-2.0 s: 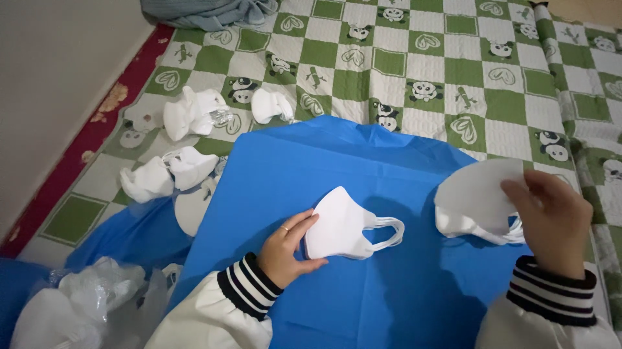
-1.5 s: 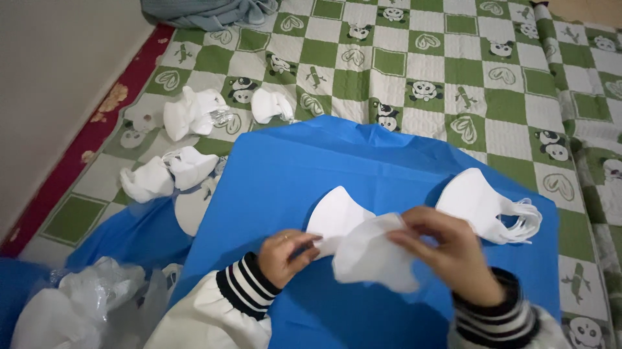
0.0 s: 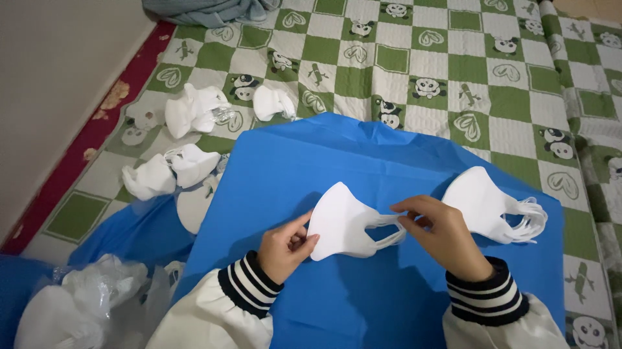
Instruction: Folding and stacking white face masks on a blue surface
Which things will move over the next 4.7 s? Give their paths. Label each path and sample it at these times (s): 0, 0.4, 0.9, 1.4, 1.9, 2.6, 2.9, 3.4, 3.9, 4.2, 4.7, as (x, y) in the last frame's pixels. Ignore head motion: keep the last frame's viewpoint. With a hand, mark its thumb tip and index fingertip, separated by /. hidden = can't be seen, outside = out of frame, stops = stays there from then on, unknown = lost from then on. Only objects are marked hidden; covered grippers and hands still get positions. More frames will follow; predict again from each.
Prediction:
white face mask: (475, 201) (475, 201) (475, 201) (475, 201) (475, 201) (475, 201) (471, 200) (475, 198) (478, 200) (444, 220) (360, 263)
left hand: (317, 235)/(312, 212) (317, 234)/(311, 210) (321, 238)/(308, 212) (327, 260)/(313, 204) (324, 260)/(317, 218) (327, 257)/(315, 232) (326, 257)/(315, 232) (326, 256)/(315, 233) (327, 259)/(314, 232) (326, 248)/(310, 222) (324, 286)/(330, 258)
right hand: (403, 218)/(392, 206) (402, 219)/(395, 208) (402, 218)/(397, 205) (396, 226)/(394, 209) (393, 233)/(390, 213) (483, 194)/(489, 181) (485, 193)/(495, 177) (489, 190)/(502, 183) (502, 186)/(510, 188) (467, 209)/(473, 206) (374, 248)/(385, 245)

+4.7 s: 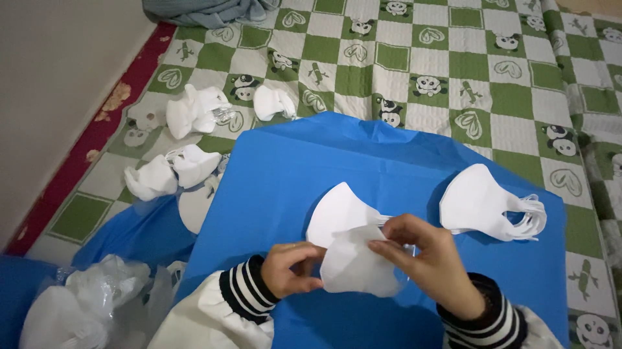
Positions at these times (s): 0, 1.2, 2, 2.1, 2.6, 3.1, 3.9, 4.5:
white face mask: (359, 261) (341, 220) stops
left hand: (323, 283)/(330, 256) (317, 234)/(313, 220) (314, 231)/(311, 211) (314, 232)/(311, 211) (331, 261)/(313, 207) (324, 256)/(313, 207) (325, 253)/(315, 213) (325, 254)/(315, 213)
right hand: (372, 246)/(384, 242) (402, 222)/(401, 204) (399, 221)/(399, 205) (400, 220)/(399, 205) (397, 222)/(393, 207) (411, 214)/(408, 196) (481, 188)/(491, 180) (497, 182)/(510, 177)

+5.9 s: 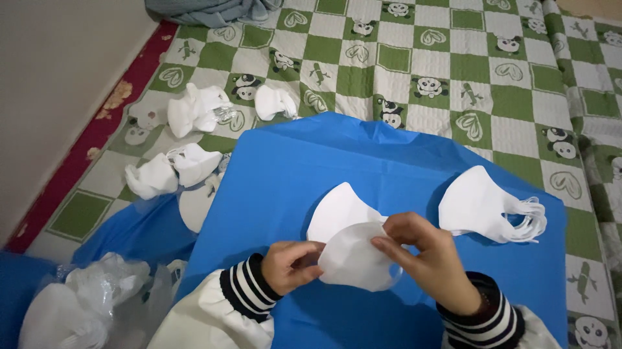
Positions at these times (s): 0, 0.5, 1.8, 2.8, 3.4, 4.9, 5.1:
white face mask: (357, 256) (343, 229) (342, 220) stops
left hand: (323, 268)/(329, 247) (312, 245)/(312, 240) (315, 232)/(312, 214) (314, 233)/(309, 211) (315, 234)/(309, 213) (325, 258)/(311, 211) (326, 256)/(314, 212)
right hand: (377, 245)/(382, 235) (392, 240)/(386, 213) (406, 223)/(403, 201) (404, 220)/(401, 204) (402, 222)/(398, 209) (400, 225)/(395, 209) (430, 213)/(425, 197)

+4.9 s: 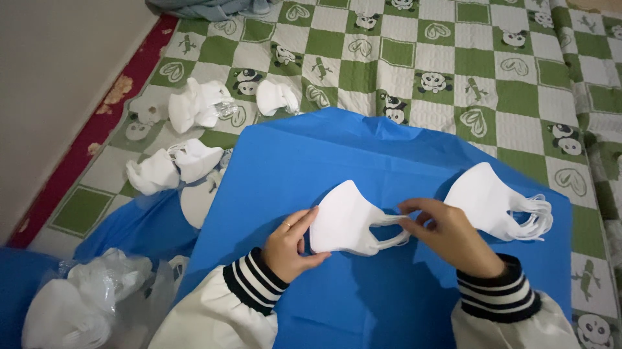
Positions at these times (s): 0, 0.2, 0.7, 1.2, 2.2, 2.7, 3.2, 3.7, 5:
white face mask: (480, 197) (480, 197) (480, 197) (476, 198) (485, 195) (476, 194) (444, 228) (390, 290) (341, 218)
left hand: (327, 254)/(314, 207) (328, 253)/(316, 209) (328, 252)/(316, 209) (327, 254)/(316, 209) (328, 252)/(316, 209) (328, 254)/(318, 209) (332, 258)/(320, 209) (336, 264)/(333, 228) (311, 233)/(309, 230)
right hand: (404, 222)/(399, 206) (434, 210)/(430, 194) (503, 194)/(511, 181) (493, 200)/(505, 179) (510, 193)/(519, 184) (502, 195)/(509, 189) (463, 247)/(463, 227) (421, 305)/(411, 289) (410, 230)/(406, 207)

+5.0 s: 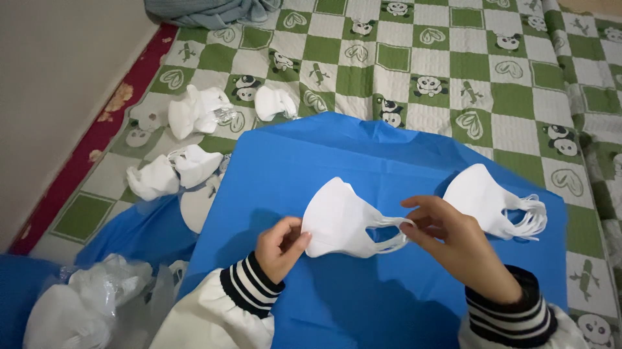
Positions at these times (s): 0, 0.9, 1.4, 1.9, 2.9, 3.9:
left hand: (309, 235)/(307, 232) (312, 231)/(308, 218) (311, 231)/(308, 211) (314, 233)/(311, 215) (326, 259)/(315, 212) (326, 258)/(316, 213)
right hand: (405, 231)/(401, 208) (405, 226)/(400, 209) (404, 228)/(400, 212) (404, 230)/(401, 215) (404, 230)/(399, 217) (488, 198)/(501, 185)

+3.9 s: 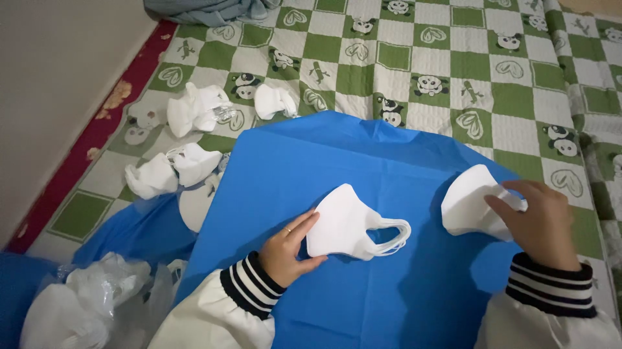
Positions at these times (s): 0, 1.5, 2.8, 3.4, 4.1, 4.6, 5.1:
white face mask: (474, 200) (481, 197) (428, 216) (347, 263) (339, 227) (334, 218) (340, 222)
left hand: (327, 258)/(316, 213) (325, 258)/(316, 213) (328, 258)/(316, 211) (328, 281)/(326, 259) (313, 250)/(311, 249) (311, 240)/(298, 205) (319, 247)/(315, 212)
right hand: (490, 199)/(503, 185) (502, 192)/(513, 187) (465, 224)/(472, 207) (369, 260)/(370, 253) (397, 234)/(394, 203) (403, 231)/(402, 195) (402, 221)/(400, 205)

